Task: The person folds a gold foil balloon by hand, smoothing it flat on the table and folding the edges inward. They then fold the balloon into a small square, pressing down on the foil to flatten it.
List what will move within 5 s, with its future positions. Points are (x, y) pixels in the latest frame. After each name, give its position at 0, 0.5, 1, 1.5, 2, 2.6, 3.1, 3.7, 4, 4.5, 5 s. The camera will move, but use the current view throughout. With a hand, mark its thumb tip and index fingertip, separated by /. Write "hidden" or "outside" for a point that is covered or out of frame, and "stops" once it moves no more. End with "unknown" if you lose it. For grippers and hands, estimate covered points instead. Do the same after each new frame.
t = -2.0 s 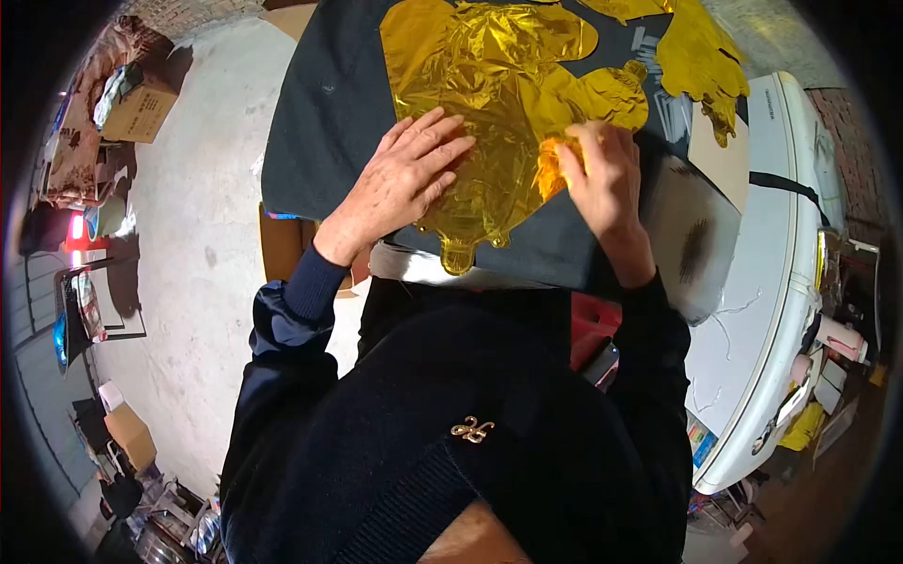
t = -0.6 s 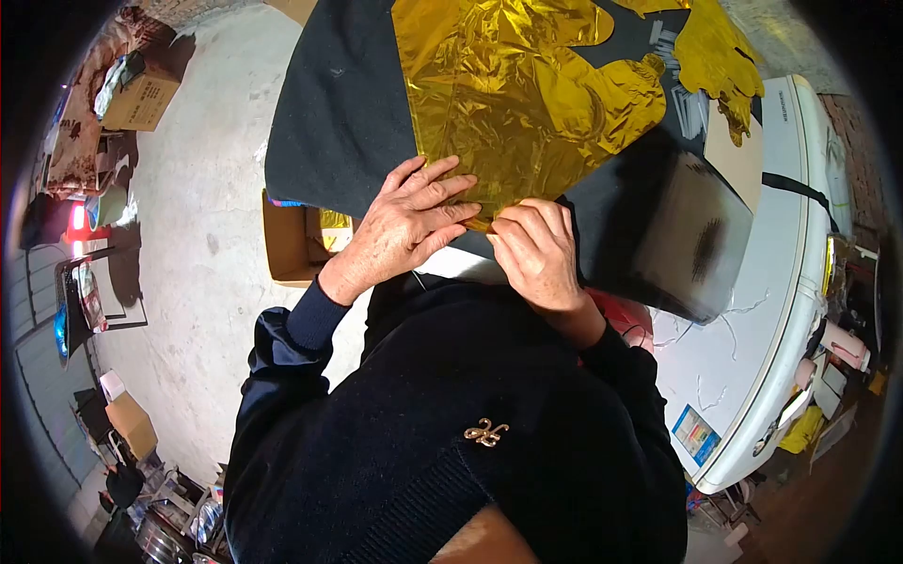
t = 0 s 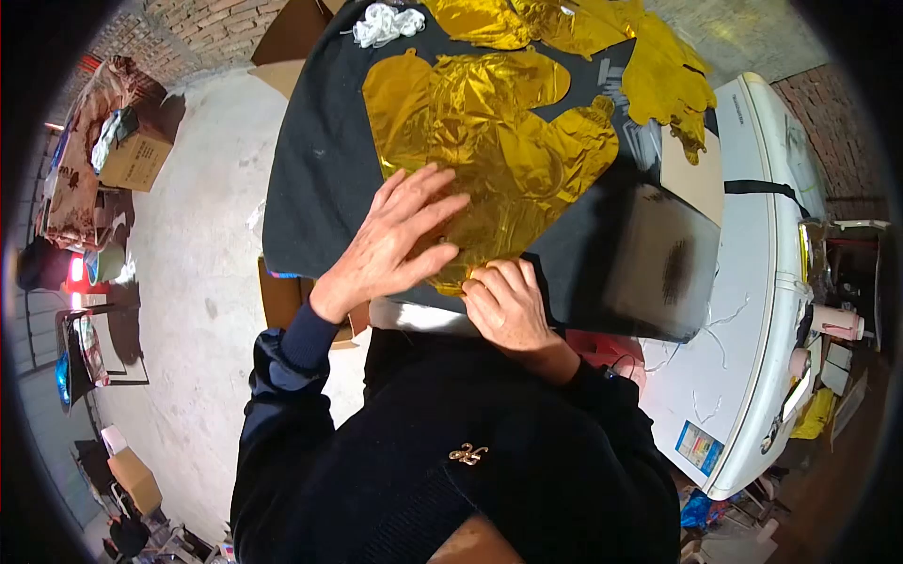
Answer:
left hand: (448, 250)/(466, 200) (499, 199)/(504, 150) (501, 202)/(508, 152) (491, 201)/(502, 154) (501, 204)/(509, 155) (503, 203)/(504, 143) (504, 202)/(505, 146) (505, 161)/(506, 98) (474, 49)/(459, 12) (470, 51)/(461, 26) (472, 53)/(461, 28)
right hand: (469, 297)/(471, 287) (469, 296)/(472, 289) (469, 297)/(467, 287) (460, 186)/(450, 138) (496, 75)/(511, 49) (607, 77)/(613, 67) (507, 47)/(506, 24) (472, 20)/(492, 21) (471, 18)/(495, 20) (477, 13)/(496, 22) (483, 6)/(492, 12)

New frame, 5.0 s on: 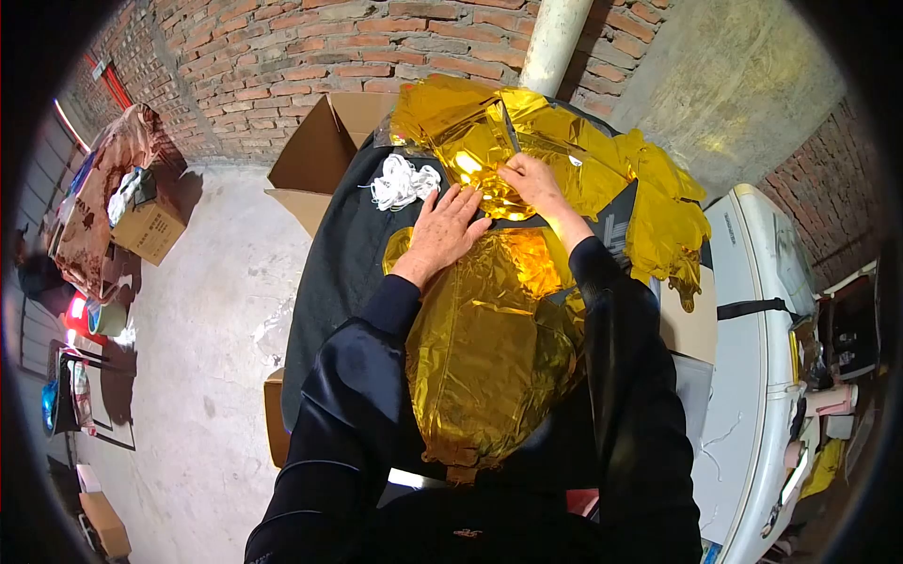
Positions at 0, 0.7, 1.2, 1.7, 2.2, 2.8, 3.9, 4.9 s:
long gold foil balloon: (473, 137) (472, 138) (470, 139) (484, 125) (484, 112) (683, 16) (586, 284) (480, 371)
left hand: (486, 224)/(476, 192) (489, 224)/(477, 192) (490, 226)/(478, 193) (491, 222)/(478, 190) (492, 175)/(487, 148) (505, 181)/(490, 147) (565, 184)/(658, 234) (445, 385)/(462, 373)
right hand: (498, 167)/(506, 172) (514, 164)/(512, 162) (499, 157)/(499, 155) (529, 88)/(536, 85) (525, 92)/(528, 83) (774, 85)/(776, 93) (528, 470)/(526, 466) (587, 320)/(575, 306)

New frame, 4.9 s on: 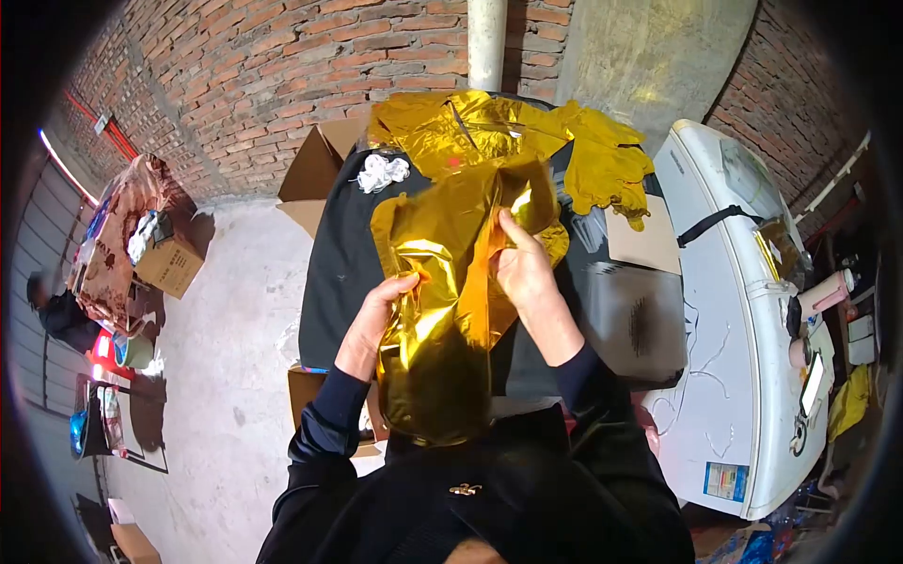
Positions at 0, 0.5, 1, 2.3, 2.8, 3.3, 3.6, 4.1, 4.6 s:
long gold foil balloon: (449, 289) (443, 280) (435, 264) (463, 269) (457, 278) (450, 285) stops
left hand: (410, 278)/(424, 274) (413, 298)/(417, 291) (389, 259)/(397, 252) (416, 268)/(419, 267) (414, 285)/(411, 268) (405, 280)/(407, 271) (406, 289)/(410, 279) (398, 340)/(403, 323) (433, 385)/(445, 364)
right hand: (502, 213)/(495, 209) (480, 207)/(487, 191) (495, 165)/(497, 175) (520, 197)/(522, 189) (520, 204)/(536, 182) (509, 362)/(506, 344) (490, 374)/(488, 353) (490, 383)/(486, 356) (485, 387)/(481, 362)

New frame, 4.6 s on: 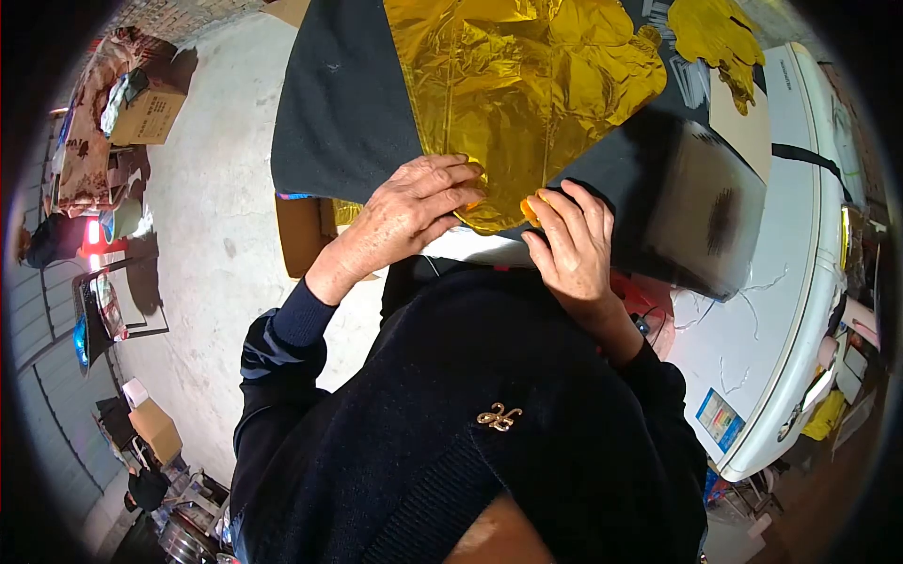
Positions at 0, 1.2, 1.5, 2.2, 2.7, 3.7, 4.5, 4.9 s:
long gold foil balloon: (497, 87) (497, 76) (496, 76) (497, 75) (501, 72) (501, 70) (512, 59) (514, 62)
left hand: (458, 223)/(481, 196) (454, 152)/(463, 149) (454, 153)/(466, 148) (461, 187)/(480, 167) (454, 193)/(479, 174) (447, 191)/(475, 173) (535, 150)/(513, 79) (537, 148)/(511, 87)
right hand: (529, 236)/(533, 201) (496, 234)/(495, 204) (496, 228)/(494, 205) (496, 195)/(508, 178) (502, 202)/(515, 199) (512, 193)/(508, 173) (484, 176)/(477, 129) (503, 178)/(502, 121)

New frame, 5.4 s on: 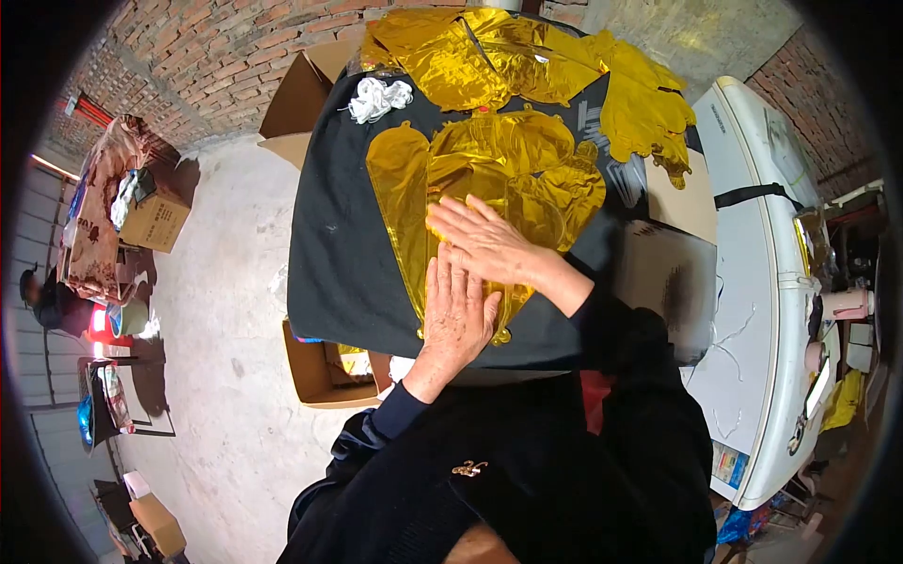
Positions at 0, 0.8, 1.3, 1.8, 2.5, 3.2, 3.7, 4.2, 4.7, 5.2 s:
left hand: (495, 294)/(475, 253) (499, 294)/(490, 251) (499, 295)/(487, 250) (499, 294)/(488, 250) (499, 293)/(488, 249) (504, 304)/(493, 255) (470, 237)/(461, 187) (474, 201)/(469, 169) (463, 213)/(459, 182) (463, 265)/(463, 228)
right hand: (444, 253)/(432, 216) (504, 130)/(504, 102) (486, 110)/(487, 101) (511, 98)/(507, 93) (541, 119)/(543, 105) (478, 77)/(477, 52) (442, 63)/(450, 41) (446, 64)/(445, 55) (457, 75)/(459, 70) (521, 137)/(523, 127)

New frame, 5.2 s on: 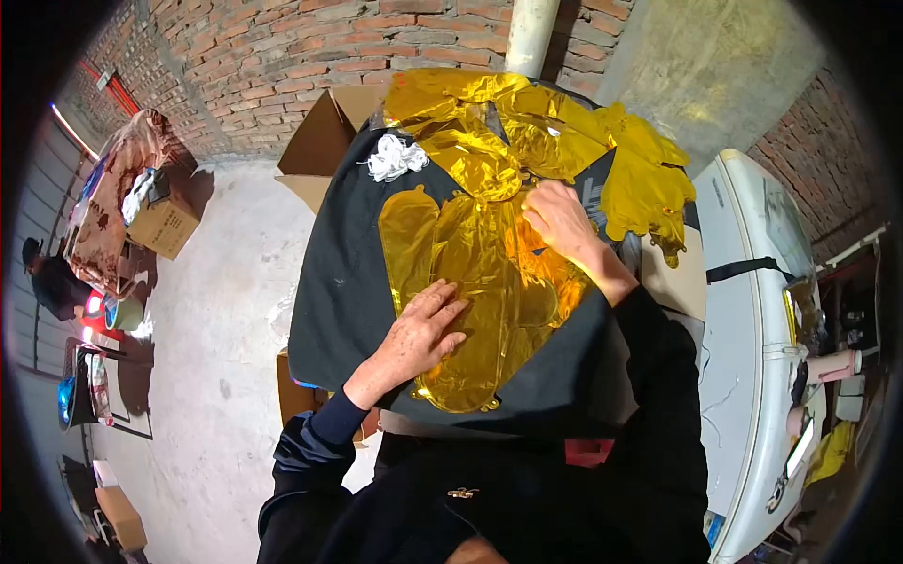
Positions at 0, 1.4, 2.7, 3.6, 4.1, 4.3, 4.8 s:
left hand: (459, 336)/(464, 301) (469, 156)/(456, 133) (416, 110)/(410, 93) (454, 144)/(443, 117) (456, 144)/(442, 114) (454, 147)/(444, 119) (429, 275)/(435, 242)
right hand: (526, 214)/(530, 204) (465, 102)/(472, 96) (478, 163)/(468, 157) (468, 161)/(467, 141) (473, 163)/(473, 141) (483, 160)/(484, 140) (560, 234)/(560, 217)

